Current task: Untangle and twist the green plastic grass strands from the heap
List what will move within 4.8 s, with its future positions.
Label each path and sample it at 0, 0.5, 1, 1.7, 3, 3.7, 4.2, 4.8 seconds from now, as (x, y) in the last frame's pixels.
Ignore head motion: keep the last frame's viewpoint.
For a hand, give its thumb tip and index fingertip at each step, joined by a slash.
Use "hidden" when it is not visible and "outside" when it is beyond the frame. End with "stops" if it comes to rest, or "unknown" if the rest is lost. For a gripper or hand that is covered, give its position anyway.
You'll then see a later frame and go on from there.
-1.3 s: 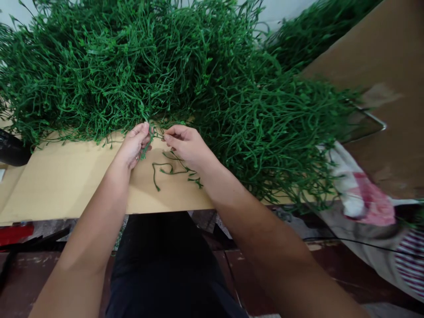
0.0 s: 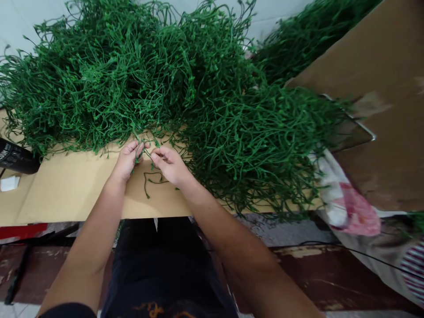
small tangle of green plastic grass strands: (143, 150) (141, 157) (139, 153) (143, 153) (149, 148) (156, 153) (150, 149) (155, 155)
left hand: (147, 143)/(146, 149) (149, 148)/(147, 155) (142, 142)/(141, 150) (146, 142)/(146, 150) (150, 148)/(151, 154) (158, 153)/(149, 162) (154, 147)/(151, 156) (157, 152)/(149, 160)
right hand: (149, 154)/(154, 159) (150, 158)/(149, 164) (250, 112)/(248, 117) (149, 161)/(152, 159) (249, 116)/(258, 107) (166, 152)/(166, 158) (247, 103)/(241, 115) (158, 156)/(159, 164)

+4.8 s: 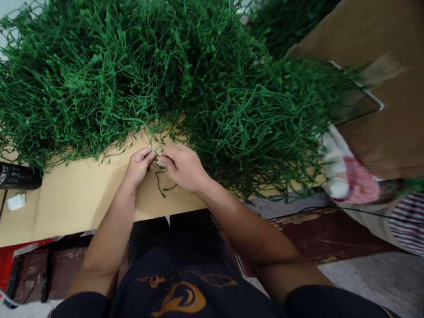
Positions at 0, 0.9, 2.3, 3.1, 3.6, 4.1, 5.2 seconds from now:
tangled clump of green plastic grass strands: hidden hidden hidden (102, 121) (140, 167) (140, 173) (150, 164)
single forked green plastic strand: (161, 180) (161, 180) hidden (183, 173) hidden hidden hidden
left hand: (159, 152)/(151, 162) (164, 160)/(163, 169) (103, 244)/(102, 256) (99, 123)/(110, 120) (131, 187)/(145, 176) (124, 183)/(122, 175) (142, 154)/(148, 152)
right hand: (160, 158)/(163, 165) (246, 109)/(265, 84) (183, 165)/(174, 163) (194, 182)/(186, 181) (141, 172)/(142, 159) (147, 177)/(146, 179) (153, 159)/(159, 168)

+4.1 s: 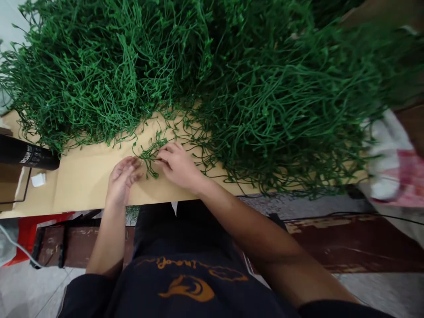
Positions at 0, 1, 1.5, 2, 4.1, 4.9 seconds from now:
tangled clump of green plastic grass strands: (150, 158) (161, 149) (163, 158) (160, 156) (157, 156) (153, 154)
left hand: (134, 165)/(132, 159) (153, 138)/(159, 136) (154, 148)/(157, 150) (158, 136)/(156, 144) (161, 133)/(156, 147) (144, 130)/(148, 139)
right hand: (157, 161)/(156, 164) (164, 142)/(169, 153) (184, 134)/(178, 151) unknown

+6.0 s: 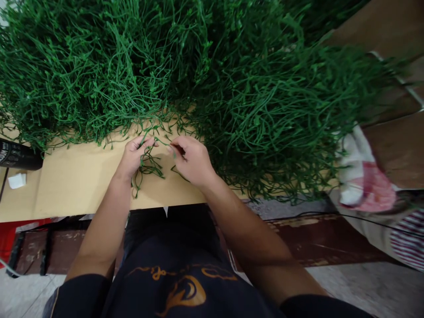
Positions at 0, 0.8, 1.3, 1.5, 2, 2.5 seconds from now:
left hand: (158, 139)/(157, 146) (157, 144)/(155, 146) (161, 147)/(158, 151) (163, 148)/(159, 153) (165, 151)/(161, 151) (163, 141)/(157, 148)
right hand: (170, 148)/(173, 154) (166, 156)/(174, 163) (176, 156)/(181, 165) (173, 151)/(177, 158) (169, 155)/(170, 161) (164, 159)/(167, 166)

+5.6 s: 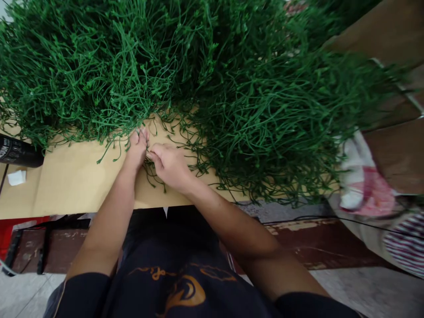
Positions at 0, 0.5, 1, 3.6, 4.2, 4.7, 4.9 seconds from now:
tangled clump of green plastic grass strands: (148, 161) (149, 151) (152, 149) (148, 140) (166, 139) (160, 139) (161, 143)
right hand: (151, 153)/(152, 160) (197, 151)/(192, 164) (180, 130)/(177, 122) unknown

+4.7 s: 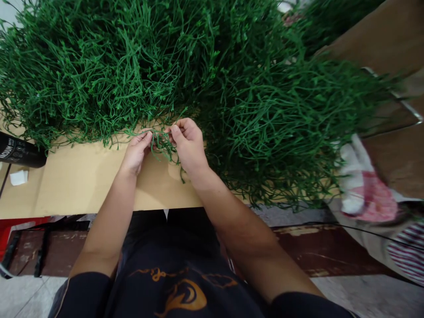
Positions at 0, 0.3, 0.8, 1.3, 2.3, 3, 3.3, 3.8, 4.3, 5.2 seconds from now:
tangled clump of green plastic grass strands: (162, 141) (163, 145) (146, 139) (154, 142) (157, 143) (154, 143) (151, 142) (140, 140) (149, 141) (143, 140)
left hand: (153, 131)/(155, 133) (159, 132)/(160, 135) (137, 126)/(137, 131) (149, 131)/(151, 134) (155, 129)/(154, 136) (153, 129)/(158, 135) (146, 122)/(156, 132) (136, 119)/(140, 130) (138, 122)/(156, 126) (132, 120)/(141, 133)
right hand: (170, 121)/(173, 128) (168, 125)/(173, 129) (206, 129)/(205, 137) (276, 102)/(297, 60) (165, 142)/(169, 151) (149, 151)/(158, 151) (156, 143)/(165, 155) (146, 171)/(148, 178) (272, 91)/(363, 22) (144, 166)/(142, 175)

